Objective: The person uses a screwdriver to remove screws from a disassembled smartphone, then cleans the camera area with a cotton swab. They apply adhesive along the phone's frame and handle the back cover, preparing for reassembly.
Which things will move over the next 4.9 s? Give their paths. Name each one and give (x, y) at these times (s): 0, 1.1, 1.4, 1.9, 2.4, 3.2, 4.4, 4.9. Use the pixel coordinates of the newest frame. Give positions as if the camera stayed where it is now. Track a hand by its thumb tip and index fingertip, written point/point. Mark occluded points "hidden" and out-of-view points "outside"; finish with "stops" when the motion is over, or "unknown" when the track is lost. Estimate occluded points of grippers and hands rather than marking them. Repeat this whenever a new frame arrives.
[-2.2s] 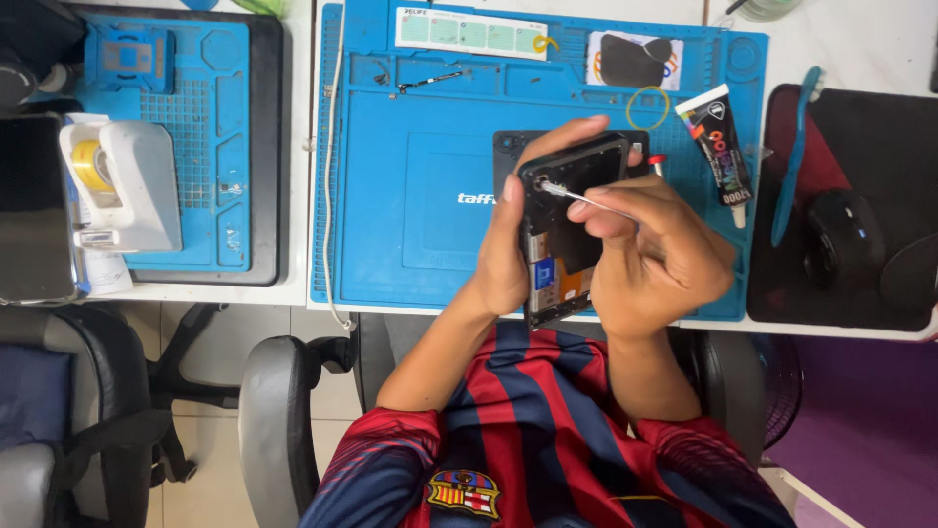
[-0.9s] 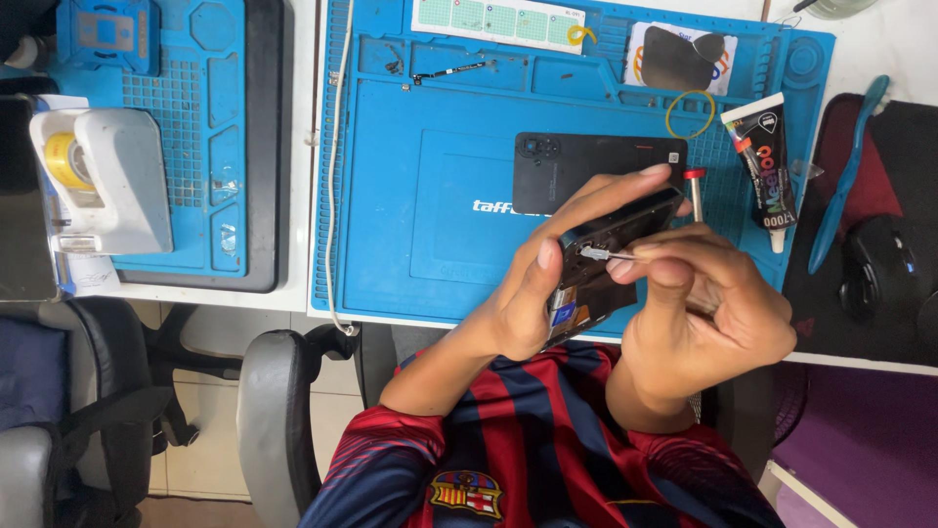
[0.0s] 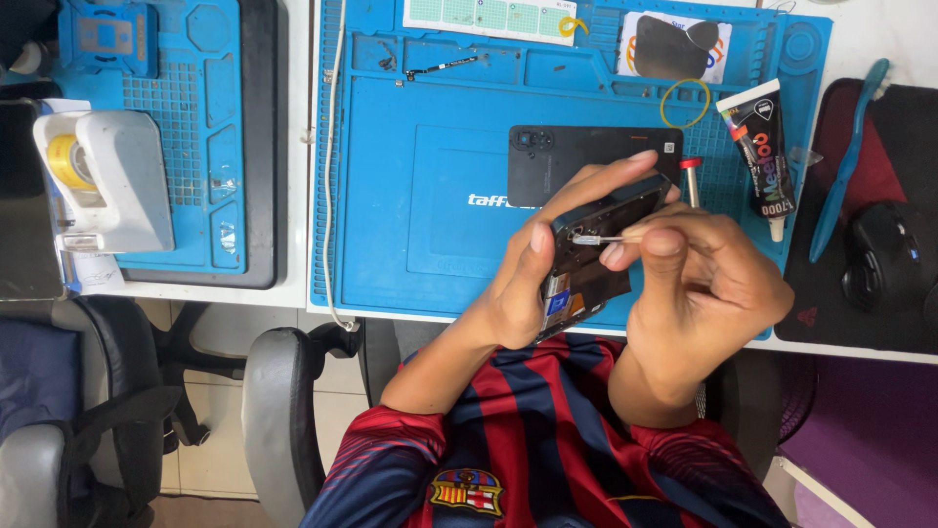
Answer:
right hand: (659, 230)/(647, 224) (675, 218)/(646, 236) (678, 221)/(649, 236) (657, 218)/(637, 229) stops

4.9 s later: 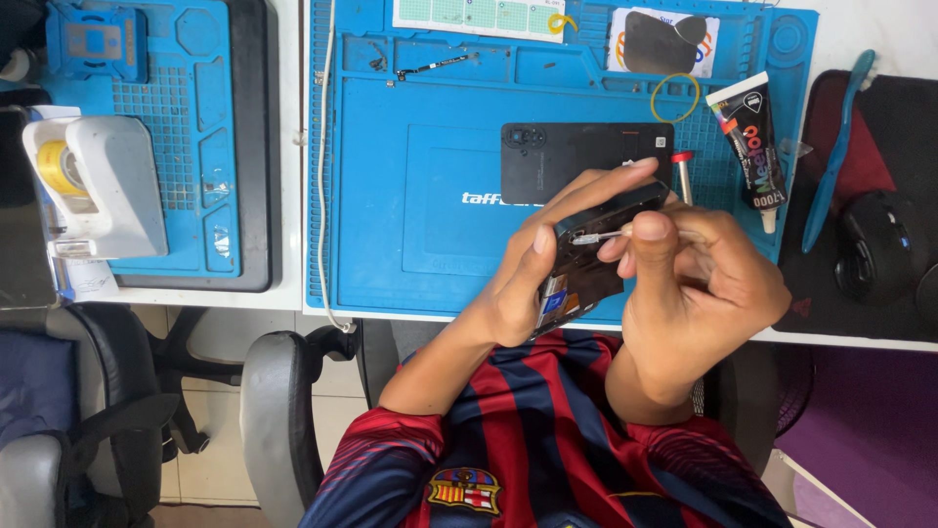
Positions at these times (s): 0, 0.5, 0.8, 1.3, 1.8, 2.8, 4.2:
right hand: (645, 215)/(641, 228) (660, 218)/(641, 232) stops

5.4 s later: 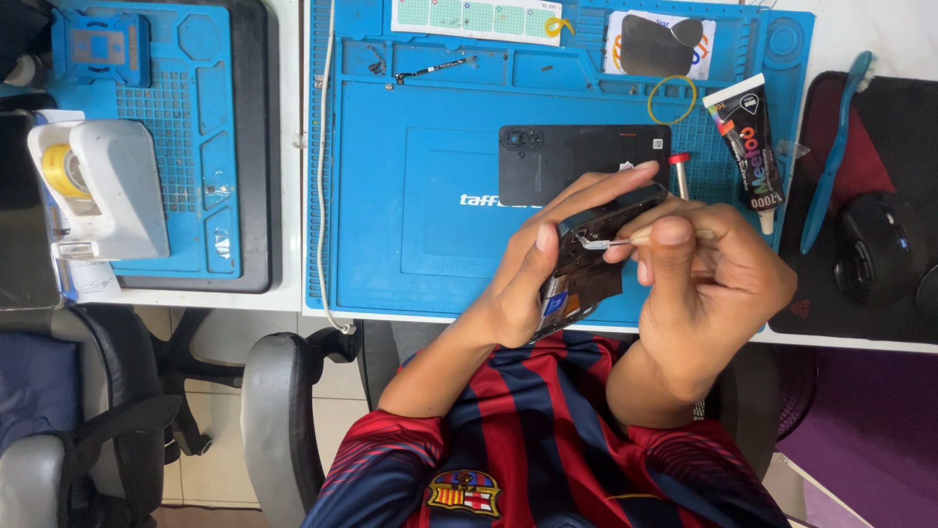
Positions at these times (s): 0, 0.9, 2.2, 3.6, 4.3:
opened black smartphone: (592, 264) (592, 264) (581, 273) (541, 306) (559, 278)
thin white-tipped swab: (627, 241) (624, 238) (700, 284) hidden (853, 216)
black computer mouse: (875, 248) (875, 248) (875, 248) (875, 248) (842, 260)
left hand: (542, 229)/(638, 181) (542, 221)/(640, 176) (513, 182)/(622, 154) (505, 347)/(481, 228) (516, 322)/(492, 221)
right hand: (665, 219)/(647, 239) (661, 220)/(644, 236) (768, 263)/(726, 263) outside (818, 266)/(839, 243)

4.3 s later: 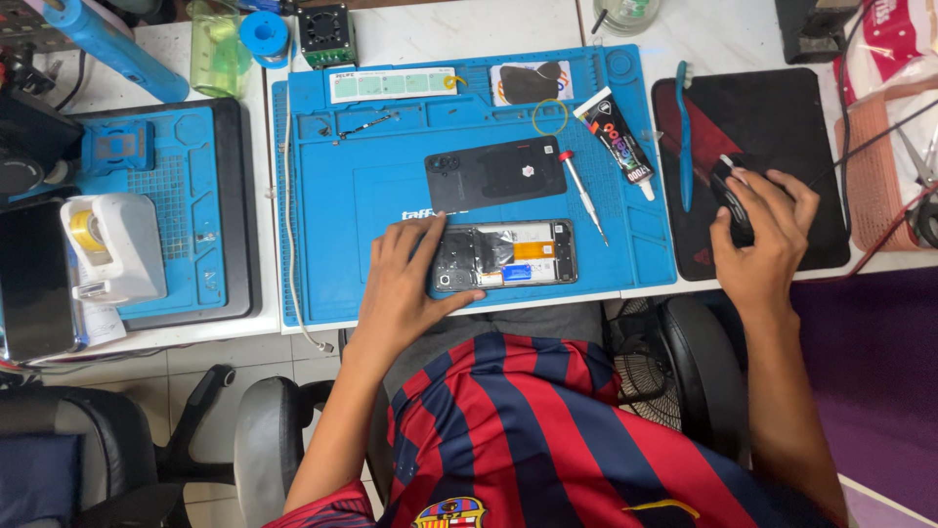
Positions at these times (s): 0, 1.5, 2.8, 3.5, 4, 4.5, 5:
thin white-tipped swab: (730, 164) (750, 159) (778, 165) (731, 171) (687, 151) (555, 132) (490, 106)
black computer mouse: (742, 202) (758, 198) (783, 209) (745, 210) (732, 204) (714, 195) (714, 195)
left hand: (481, 301)/(440, 214) (484, 297)/(444, 210) (485, 297)/(445, 211) (485, 299)/(447, 214) (469, 301)/(447, 205) (448, 217)/(429, 121) (445, 224)/(438, 124)
right hand: (725, 212)/(729, 187) (744, 213)/(742, 182) (764, 226)/(766, 190) (730, 218)/(727, 188) (670, 199)/(676, 176) (555, 175)/(551, 143) (511, 196)/(490, 117)

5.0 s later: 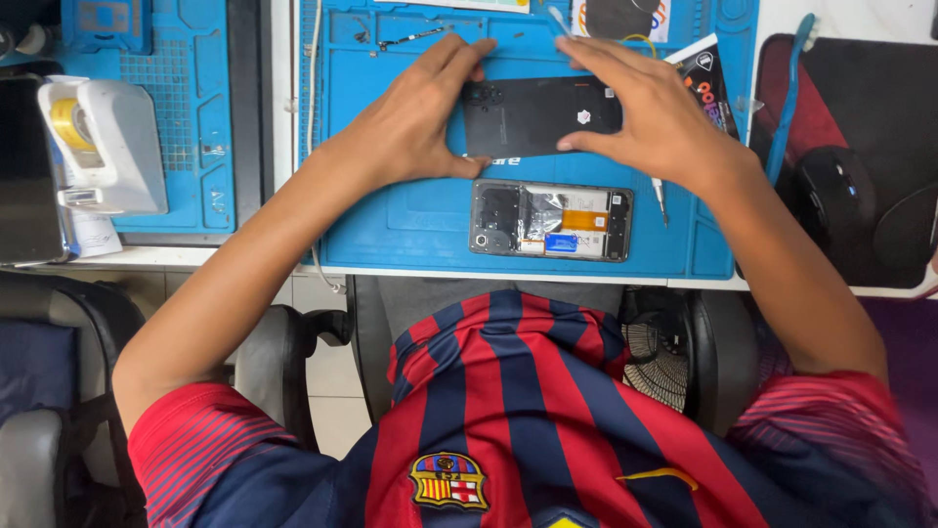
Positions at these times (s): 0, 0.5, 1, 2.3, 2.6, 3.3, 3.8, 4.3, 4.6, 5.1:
thin white-tipped swab: (564, 26) (552, 67) (610, 87) hidden hidden hidden (618, 93) (689, 26) (656, 53) (657, 49)
black phone back cover: (542, 116) (528, 114) (520, 104) (554, 201) (554, 203) (554, 206) (544, 192) (537, 207) stops
small white sticker: (583, 116) (569, 115) (614, 107) hidden (594, 100) stops
left hand: (480, 168)/(494, 39) (479, 128)/(473, 65) (453, 88)/(455, 54) (554, 137)/(568, 76) (563, 138)/(567, 100) (566, 164)/(560, 99) (567, 161)/(555, 87) (555, 160)/(551, 106) (542, 156)/(541, 102) (545, 159)/(543, 106)
right hand: (563, 148)/(561, 41) (566, 125)/(556, 84) (609, 112)/(604, 79) (618, 160)/(626, 150) (614, 166)/(627, 159) (613, 158)/(634, 134) (583, 138)/(613, 132) (669, 92)/(684, 92) (619, 91)/(636, 88) (622, 95)/(629, 80)

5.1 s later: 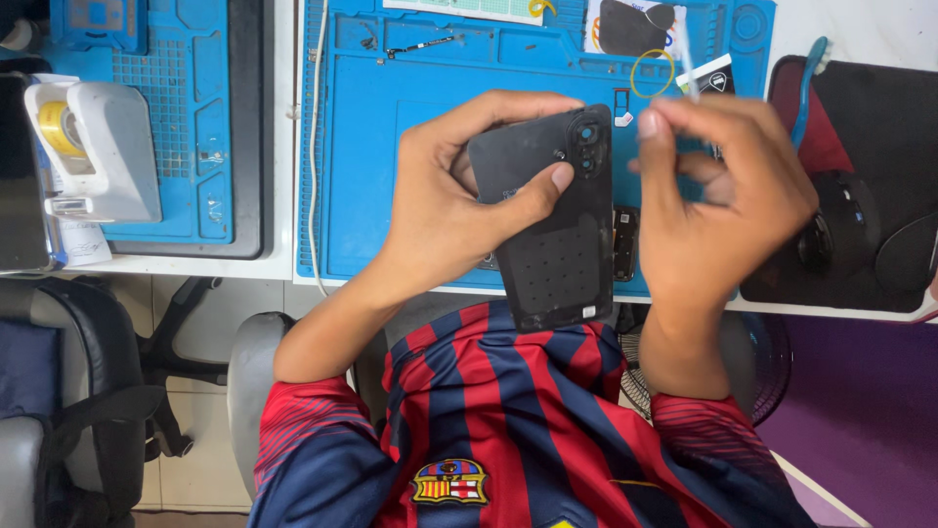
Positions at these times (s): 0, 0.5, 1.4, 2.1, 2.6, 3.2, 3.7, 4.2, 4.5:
thin white-tipped swab: (689, 67) (628, 88) (626, 113) (648, 135) (626, 121) (597, 101) (610, 99) (611, 106) (600, 97)
black phone back cover: (551, 220) (539, 211) (555, 232) (560, 202) (557, 195) (555, 189) (546, 188) (554, 188) (553, 184)
left hand: (564, 175)/(566, 120) (560, 173)/(568, 139) (564, 191)/(556, 192) (576, 185)/(564, 162) (577, 190)/(577, 154) (579, 184)/(573, 152) (562, 172)/(550, 147) (573, 184)/(566, 154) (573, 175)/(567, 148)
right hand: (648, 112)/(658, 98) (622, 147)/(622, 130) (613, 160)/(626, 146) (593, 165)/(632, 152) (593, 157)/(615, 154) (587, 151)/(610, 152) (586, 152)/(610, 146) (589, 156)/(608, 150) (589, 146)/(606, 152)

